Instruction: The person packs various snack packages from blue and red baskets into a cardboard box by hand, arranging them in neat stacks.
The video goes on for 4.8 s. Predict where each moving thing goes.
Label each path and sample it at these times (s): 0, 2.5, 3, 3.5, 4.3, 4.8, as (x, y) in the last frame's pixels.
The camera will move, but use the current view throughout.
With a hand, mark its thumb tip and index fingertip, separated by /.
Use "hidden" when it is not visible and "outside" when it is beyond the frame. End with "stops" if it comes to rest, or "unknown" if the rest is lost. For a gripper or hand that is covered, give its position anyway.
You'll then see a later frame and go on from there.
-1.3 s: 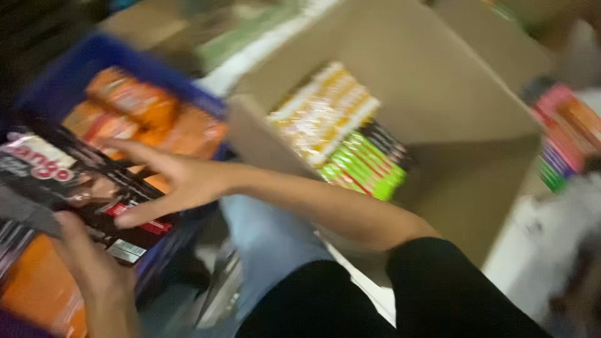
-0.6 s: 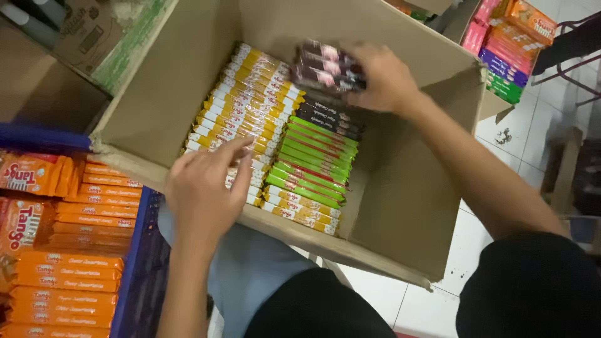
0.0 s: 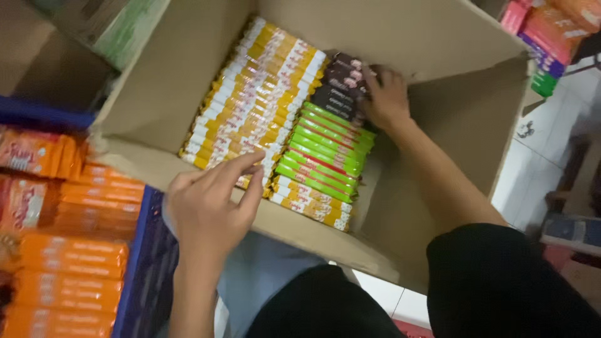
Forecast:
left hand: (256, 171)/(262, 160) (254, 268)/(252, 240) (174, 293)/(164, 289) (160, 238)/(144, 227) outside outside
right hand: (362, 105)/(364, 71) (546, 59)/(519, 49) (517, 206)/(515, 202) (512, 157)/(508, 155) (72, 263)/(45, 243) (64, 255)/(54, 238)

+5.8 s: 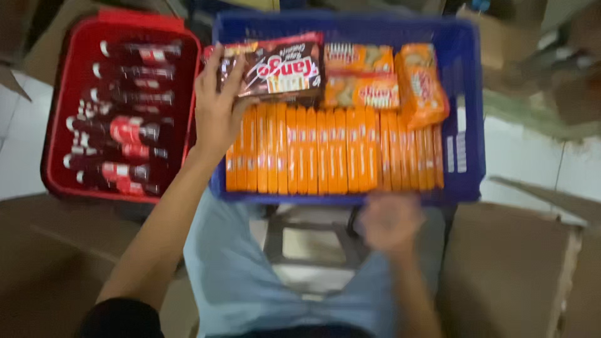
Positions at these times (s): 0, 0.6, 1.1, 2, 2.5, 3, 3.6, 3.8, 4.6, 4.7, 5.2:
dark brown Tango wafer pack bundle: (268, 69) (497, 244) outside outside outside outside outside outside hidden hidden hidden
left hand: (245, 94)/(240, 62) (447, 292)/(466, 261) outside outside outside outside outside outside (395, 248)/(411, 251) (388, 234)/(398, 231) (274, 123)/(275, 111)
right hand: (385, 207)/(379, 204) outside/(583, 301) outside outside outside outside outside outside (563, 317)/(580, 277) (469, 293)/(475, 257) (439, 206)/(451, 194)

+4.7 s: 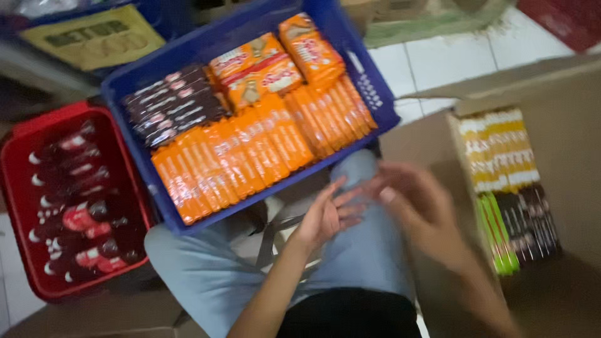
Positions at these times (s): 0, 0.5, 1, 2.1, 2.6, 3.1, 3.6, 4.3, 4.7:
dark brown Tango wafer pack bundle: (167, 94) (167, 94) (167, 94) (177, 91) (179, 86) (177, 93) (164, 83) (406, 151) outside
left hand: (333, 190)/(346, 182) (181, 149)/(183, 138) (166, 117)/(151, 97) (166, 116)/(150, 85) (168, 114)/(151, 90) (176, 116)/(157, 89) (162, 108)/(145, 87) (373, 187)/(379, 193) (551, 264)/(555, 251)
right hand: (384, 203)/(378, 173) (355, 145)/(362, 130) (291, 171)/(287, 160) (309, 165)/(307, 158) (311, 163)/(313, 151) (305, 253)/(311, 239) (356, 246)/(358, 222) (411, 196)/(440, 164) outside

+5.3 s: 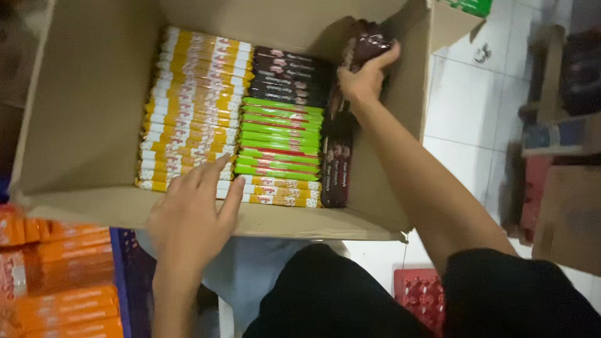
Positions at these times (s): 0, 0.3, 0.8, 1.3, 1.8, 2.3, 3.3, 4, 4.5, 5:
dark brown Tango wafer pack bundle: (359, 66) (346, 83) (343, 86) (341, 89) (340, 92) (340, 92) (340, 100) stops
left hand: (240, 186)/(228, 162) (242, 190)/(224, 165) (242, 189)/(225, 166) (243, 191)/(224, 169) (244, 192)/(224, 164) (244, 191)/(225, 162) outside outside outside outside
right hand: (344, 75)/(395, 47) (336, 93)/(372, 66) (331, 95)/(367, 66) (329, 94)/(349, 65) (315, 95)/(341, 75) (318, 92)/(338, 73) outside outside (123, 278)/(117, 267) (129, 324)/(119, 310)

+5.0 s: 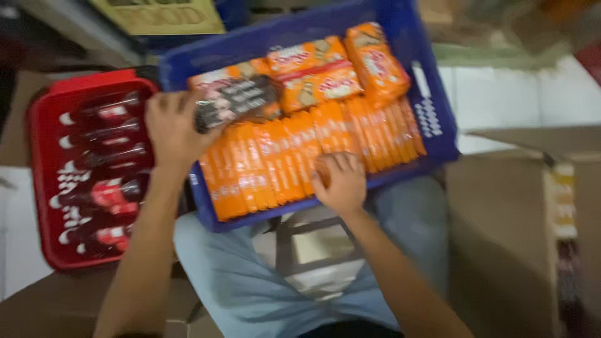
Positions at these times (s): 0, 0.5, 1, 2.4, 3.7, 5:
dark brown Tango wafer pack bundle: (235, 101) (177, 131) (540, 120) (549, 283) (514, 294) (508, 299)
left hand: (227, 129)/(206, 99) (149, 159)/(116, 143) (462, 160)/(459, 114) (493, 211)/(504, 204) (499, 211)/(508, 208) (450, 244)/(463, 228)
right hand: (312, 178)/(319, 165) (256, 166)/(259, 131) outside (530, 252)/(575, 255) (493, 299)/(507, 252) (552, 271)/(523, 243)

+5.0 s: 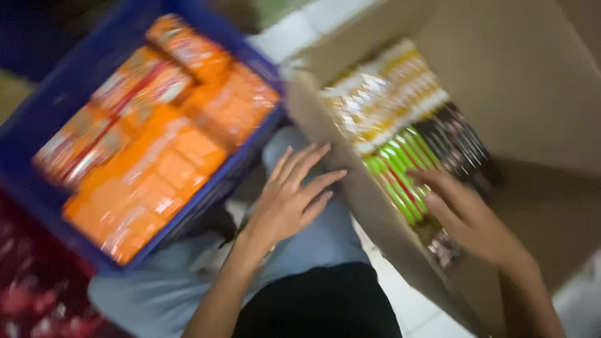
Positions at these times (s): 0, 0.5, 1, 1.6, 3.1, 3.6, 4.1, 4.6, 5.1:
orange Tango wafer pack bundle: (101, 228) (101, 228) (101, 228) (287, 120) (376, 158) (529, 173) (502, 186) (494, 197) (492, 193)
left hand: (328, 194)/(338, 177) (145, 241)/(139, 228) (155, 128)/(145, 112) (298, 136)/(287, 118) (412, 151)/(410, 79) (413, 183)/(411, 150) (410, 184)/(406, 153) (408, 184)/(403, 155) (404, 184)/(398, 155)
right hand: (426, 199)/(408, 180) (357, 189)/(361, 157) (420, 236)/(430, 226) outside (472, 213)/(499, 147) (510, 169)/(564, 146) (491, 180)/(531, 173) (487, 185)/(524, 189) (474, 188)/(510, 188)

